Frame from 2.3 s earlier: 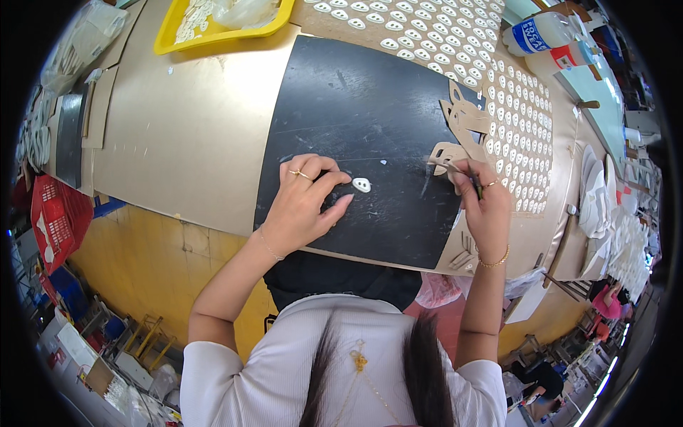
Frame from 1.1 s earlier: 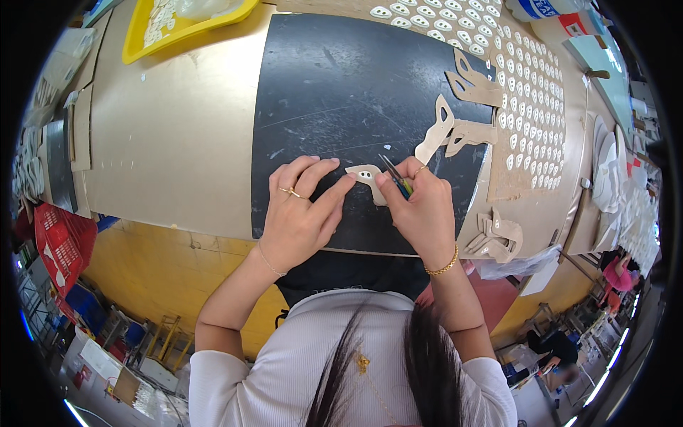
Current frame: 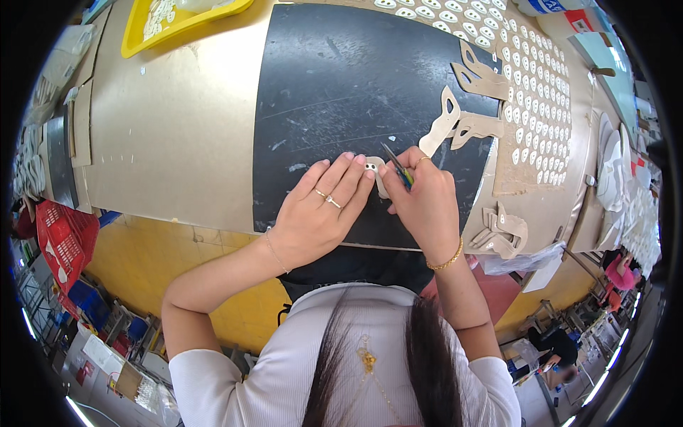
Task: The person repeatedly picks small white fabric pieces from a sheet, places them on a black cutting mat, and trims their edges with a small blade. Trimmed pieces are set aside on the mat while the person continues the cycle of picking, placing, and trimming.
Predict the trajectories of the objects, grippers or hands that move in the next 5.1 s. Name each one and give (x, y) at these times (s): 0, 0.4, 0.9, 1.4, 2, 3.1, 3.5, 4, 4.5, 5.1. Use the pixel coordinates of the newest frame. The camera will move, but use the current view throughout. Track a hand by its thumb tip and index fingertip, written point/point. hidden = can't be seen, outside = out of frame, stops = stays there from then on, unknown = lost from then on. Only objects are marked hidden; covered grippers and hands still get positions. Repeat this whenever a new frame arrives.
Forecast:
thread snips with green and blue handle: (398, 167) (401, 163) (413, 173) (390, 209) (394, 203) (431, 188) (426, 40) outside outside outside
long wavy beige strip: (420, 156) (422, 153) (407, 184) (428, 169) (432, 168) (415, 196) (427, 192) stops
left hand: (344, 201)/(365, 173) (354, 199)/(366, 176) (353, 198)/(365, 174) (351, 198)/(367, 173) (341, 198)/(359, 169) (342, 196)/(364, 175) (340, 111)/(351, 83) (366, 32)/(356, 9) stops
right hand: (380, 167)/(393, 173) (381, 170)/(392, 174) (397, 176)/(402, 160) (398, 197)/(379, 168) (400, 191)/(378, 161) (414, 180)/(422, 145) (418, 47)/(422, 20) outside outside outside

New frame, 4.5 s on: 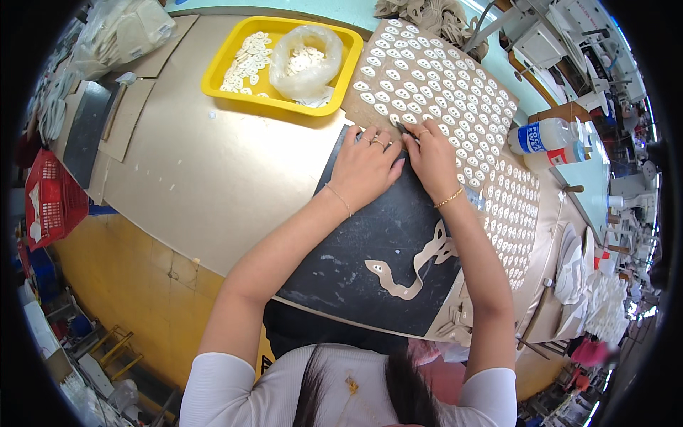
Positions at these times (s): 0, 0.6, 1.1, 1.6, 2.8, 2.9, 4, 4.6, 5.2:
thread snips with green and blue handle: (407, 132) (417, 132) (407, 129) (404, 128) (428, 229) (417, 234) (440, 239) (424, 268) (414, 259)
small white two-hole piece: hidden hidden hidden hidden (405, 215) (400, 222) (394, 226) stops
left hand: (397, 163)/(394, 143) (397, 164)/(393, 143) (397, 164)/(392, 145) (397, 164)/(392, 147) (385, 162)/(383, 148) (382, 176)/(382, 163) (380, 226)/(390, 215) (390, 256)/(391, 247) (379, 252)/(383, 236)
right hand: (407, 136)/(406, 127) (407, 133)/(409, 120) (410, 138)/(407, 122) (407, 135)/(405, 120) (418, 230)/(422, 218) (410, 238)/(414, 225) (427, 234)/(444, 232) (404, 267)/(415, 260) (405, 266)/(418, 251)

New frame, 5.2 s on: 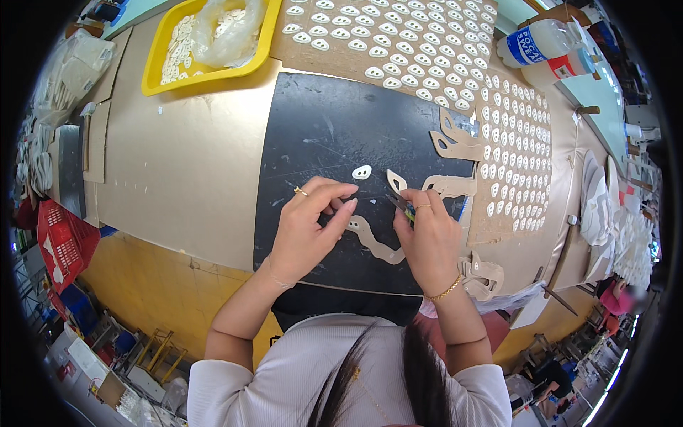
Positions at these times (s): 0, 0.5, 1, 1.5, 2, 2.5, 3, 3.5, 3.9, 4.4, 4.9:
thread snips with green and blue handle: (402, 207) (437, 216) (418, 183) (391, 180) (397, 156) (386, 155) (383, 156) (381, 155) (390, 153) (388, 150) (379, 147)
long wavy beige strip: (398, 256) (401, 253) (408, 232) (403, 213) (403, 201) (401, 202) (402, 203) (401, 202) (407, 200) stops
left hand: (352, 206)/(353, 186) (367, 228)/(368, 217) (345, 208)/(344, 189) (354, 212)/(353, 202) (348, 194)/(344, 190) (346, 190)/(340, 187) (347, 189)/(340, 187) (346, 193)/(351, 179) (348, 200)/(357, 183) (341, 199)/(365, 182) (342, 201)/(368, 181)
right hand: (394, 216)/(406, 197) (385, 231)/(395, 206) (386, 200)/(392, 192) (374, 204)/(379, 185) (379, 180)/(388, 169) (374, 172)/(385, 163) (372, 173)/(384, 162) (372, 174)/(383, 161) (376, 175)/(388, 162) (380, 171)/(388, 159) (384, 168)/(385, 154)

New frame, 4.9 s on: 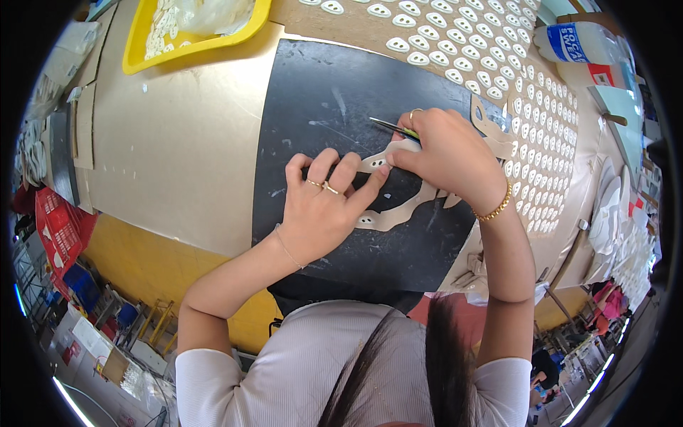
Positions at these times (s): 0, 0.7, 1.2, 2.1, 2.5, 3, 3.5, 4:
thread snips with green and blue handle: (396, 129) (391, 120) (463, 156) (392, 206) (476, 172) (449, 172) (463, 223) (509, 272)
long wavy beige strip: (427, 191) (425, 178) (431, 170) (432, 161) (433, 172) (427, 181) (436, 219) (474, 246)
small white two-hole piece: (365, 220) (365, 220) (365, 220) (365, 220) (365, 220) (380, 223) (379, 245) (447, 272)
small white two-hole piece: (378, 162) (382, 157) (376, 157) (382, 162) (377, 157) (378, 156) (373, 194) (430, 237)
left hand: (350, 188)/(381, 168) (359, 171)/(372, 157) (333, 185)/(361, 159) (348, 175)/(376, 156) (332, 148)/(350, 113) (336, 139)/(356, 118) (338, 139)/(354, 127) (340, 140)/(353, 131)
right hand: (401, 154)/(402, 138) (396, 153)/(401, 131) (428, 150)/(442, 136) (409, 201)/(387, 174) (458, 158)/(464, 155) (419, 160)/(430, 162) (433, 209)/(445, 205) (484, 257)/(493, 251)

